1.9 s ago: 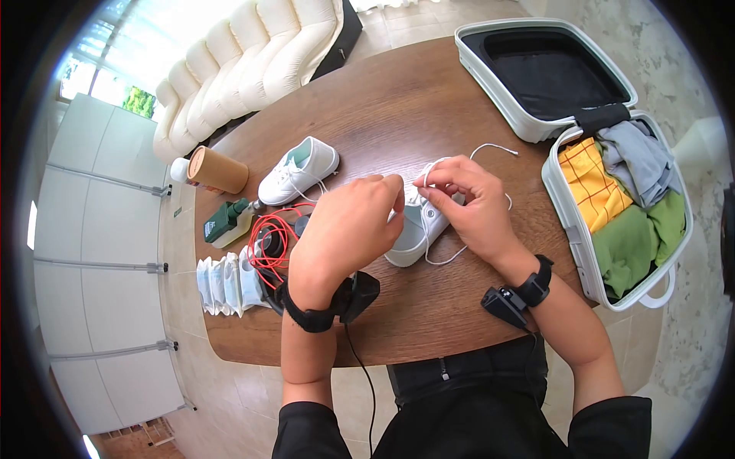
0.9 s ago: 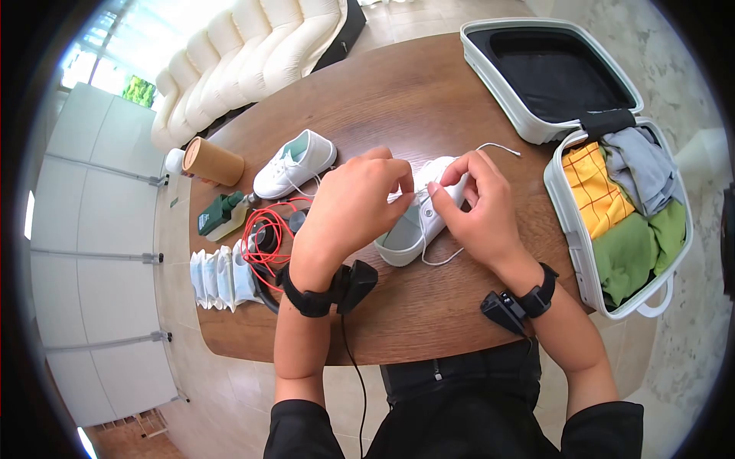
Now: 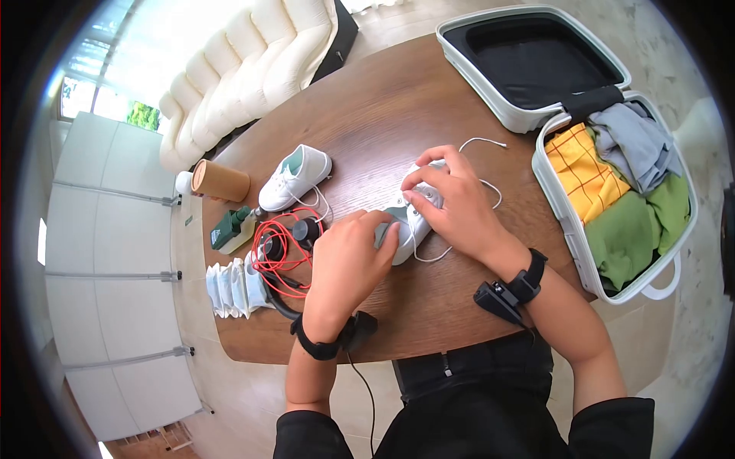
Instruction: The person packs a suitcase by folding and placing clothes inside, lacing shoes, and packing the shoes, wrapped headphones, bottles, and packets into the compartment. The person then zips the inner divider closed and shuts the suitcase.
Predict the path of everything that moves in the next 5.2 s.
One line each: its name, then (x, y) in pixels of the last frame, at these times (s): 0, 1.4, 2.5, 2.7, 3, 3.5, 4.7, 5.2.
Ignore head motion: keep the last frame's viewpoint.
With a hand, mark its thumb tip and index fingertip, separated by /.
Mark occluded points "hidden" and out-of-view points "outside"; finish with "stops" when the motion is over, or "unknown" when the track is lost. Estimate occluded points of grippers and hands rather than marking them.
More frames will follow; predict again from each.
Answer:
white lace-up sneaker: (413, 215) (414, 216) (412, 216) (416, 209) (416, 209) (401, 207) (387, 204) (387, 204)
left hand: (395, 229)/(386, 220) (405, 227)/(395, 206) (395, 207)/(388, 210) (390, 228)/(385, 222) (293, 269)/(286, 261) (212, 198)/(201, 198) (385, 239)/(356, 240) (380, 257)/(366, 245)
right hand: (412, 196)/(412, 188) (412, 199)/(406, 193) (415, 196)/(406, 188) (435, 178)/(426, 149) (443, 172)/(437, 147) (425, 195)/(430, 191) (412, 243)/(420, 246) (445, 154)/(428, 138)

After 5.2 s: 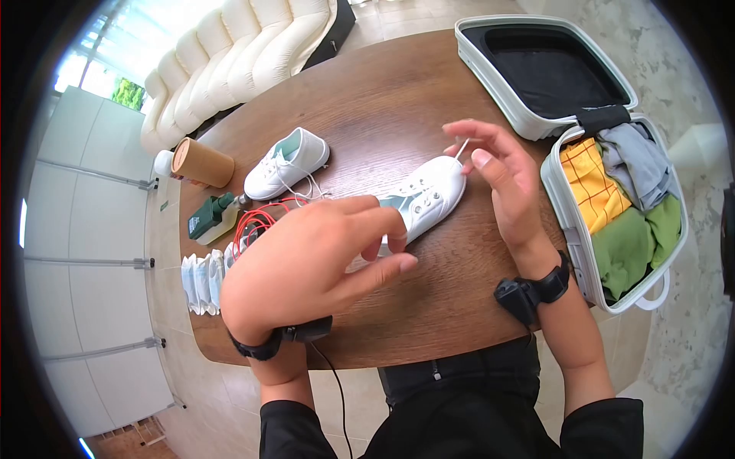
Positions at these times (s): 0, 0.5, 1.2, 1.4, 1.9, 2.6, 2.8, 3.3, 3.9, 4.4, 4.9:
left hand: (401, 260)/(382, 246) (404, 337)/(400, 305) (419, 197)/(416, 190) (413, 197)/(409, 196) (392, 208)/(391, 209) (401, 219)/(398, 211) (399, 217)/(399, 209) (401, 211)/(408, 197) (396, 207)/(393, 203) (177, 210)/(195, 137) (353, 179)/(367, 132)
right hand: (474, 154)/(454, 134) (523, 136)/(510, 127) (475, 182)/(467, 195) (465, 177)/(455, 178) (430, 197)/(432, 194) (432, 210)/(438, 207) (430, 211)/(436, 206) (427, 211)/(434, 209) (428, 205)/(434, 202) (433, 197)/(429, 180) (425, 225)/(423, 224)

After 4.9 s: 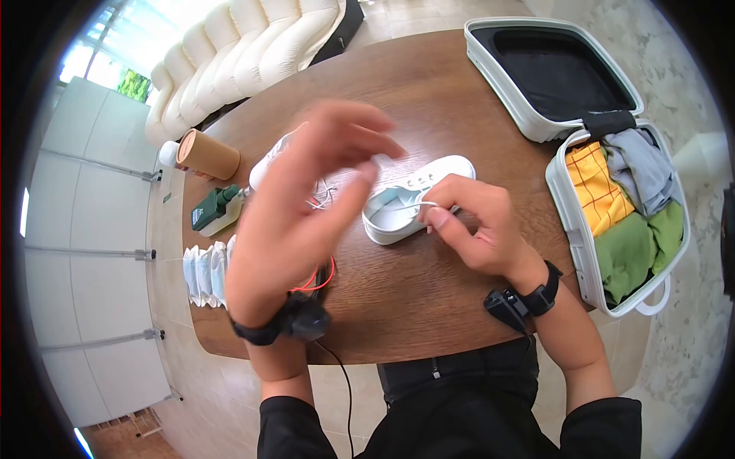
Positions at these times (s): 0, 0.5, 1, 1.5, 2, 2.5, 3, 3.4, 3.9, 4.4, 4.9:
white lace-up sneaker: (415, 201) (426, 203) (427, 202) (419, 203) (423, 203) (425, 203) (419, 202) (418, 202) (418, 202) (418, 203) (381, 213)
left hand: (363, 173)/(378, 127) (411, 188)/(414, 190) (328, 147)/(369, 147) (349, 144)/(350, 138) (401, 210)/(401, 203) (402, 204)/(403, 192) (369, 180)/(363, 173) (375, 187)/(366, 190) (390, 178)/(367, 180) (370, 181)/(348, 193) (380, 143)/(368, 175)
right hand: (431, 222)/(429, 221) (472, 182)/(461, 168) (433, 220)/(414, 186) (430, 201)/(421, 195) (439, 182)/(435, 173) (438, 182)/(435, 173) (436, 189)/(430, 179) (435, 189)/(429, 181) (440, 184)/(437, 176) (444, 183)/(440, 176) (448, 188)/(444, 181)

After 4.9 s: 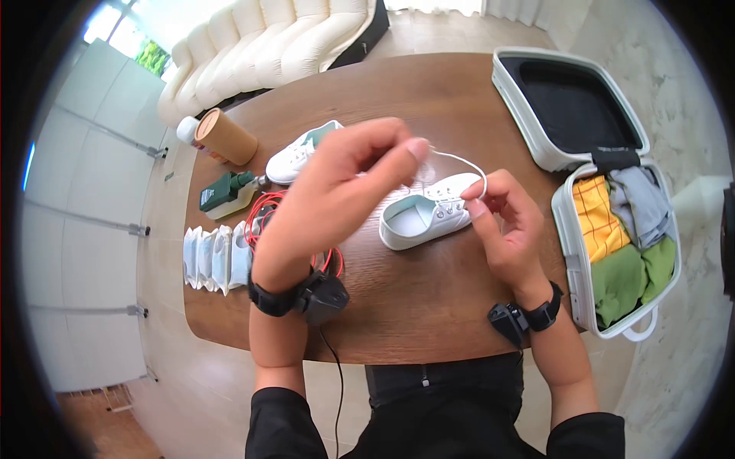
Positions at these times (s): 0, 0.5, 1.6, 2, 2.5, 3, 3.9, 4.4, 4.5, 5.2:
white lace-up sneaker: (432, 213) (393, 254) (393, 254) (393, 254) (393, 254) (393, 254) (444, 216) stops
left hand: (426, 151)/(407, 179) (459, 182)/(458, 174) (426, 145)/(411, 157) (475, 222)/(464, 228) (384, 148)/(404, 141) (471, 208)/(484, 162) (407, 204)/(399, 202) (412, 228)/(411, 213) (412, 224)/(411, 206) (419, 222)/(414, 216)
right hand: (471, 203)/(468, 196) (454, 207)/(447, 204) (487, 193)/(478, 186) (433, 240)/(434, 206) (518, 186)/(497, 206) (517, 188)/(498, 208) (493, 179)/(484, 185) (489, 181)/(481, 189) stops

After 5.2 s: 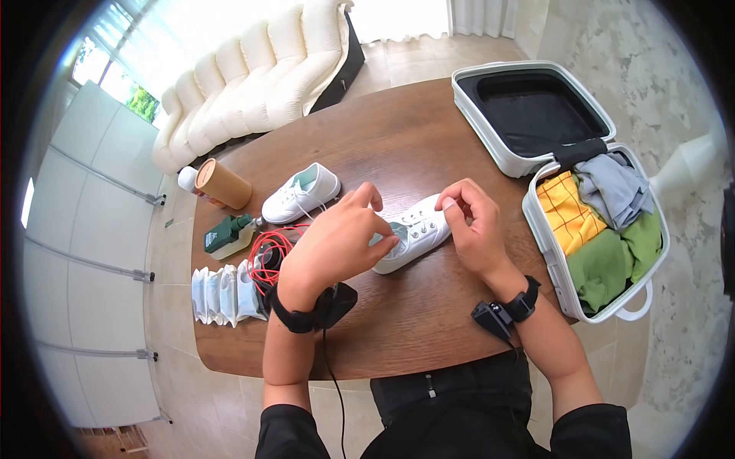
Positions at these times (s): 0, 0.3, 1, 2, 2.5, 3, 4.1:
white lace-up sneaker: (301, 194) (301, 194) (310, 191) (343, 200) (349, 200) (346, 200) (343, 207)
left hand: (393, 242)/(389, 237) (386, 239)/(394, 226) (289, 201)/(296, 182) (344, 183)/(335, 191) (326, 217)/(350, 202) (338, 192)/(340, 195) (326, 151)/(315, 141)

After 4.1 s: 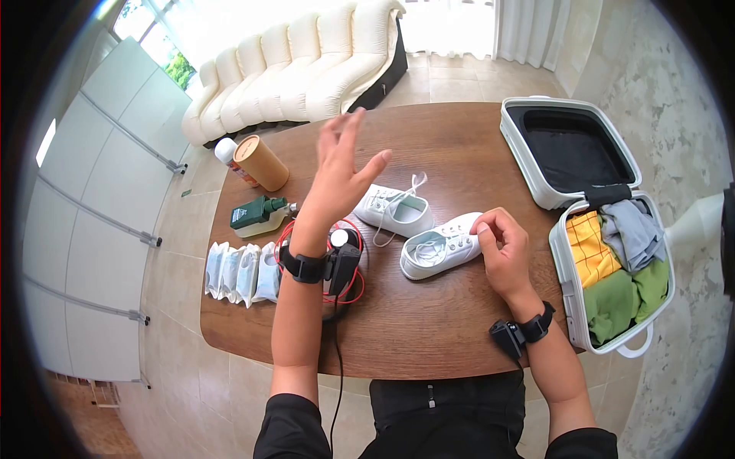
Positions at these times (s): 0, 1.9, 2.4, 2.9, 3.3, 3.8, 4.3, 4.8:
left hand: (385, 151)/(373, 139) (379, 141)/(383, 158) (366, 126)/(378, 146) (399, 147)/(406, 157) (396, 193)/(393, 194) (339, 196)/(345, 196) (387, 195)/(390, 191) (355, 187)/(346, 187)

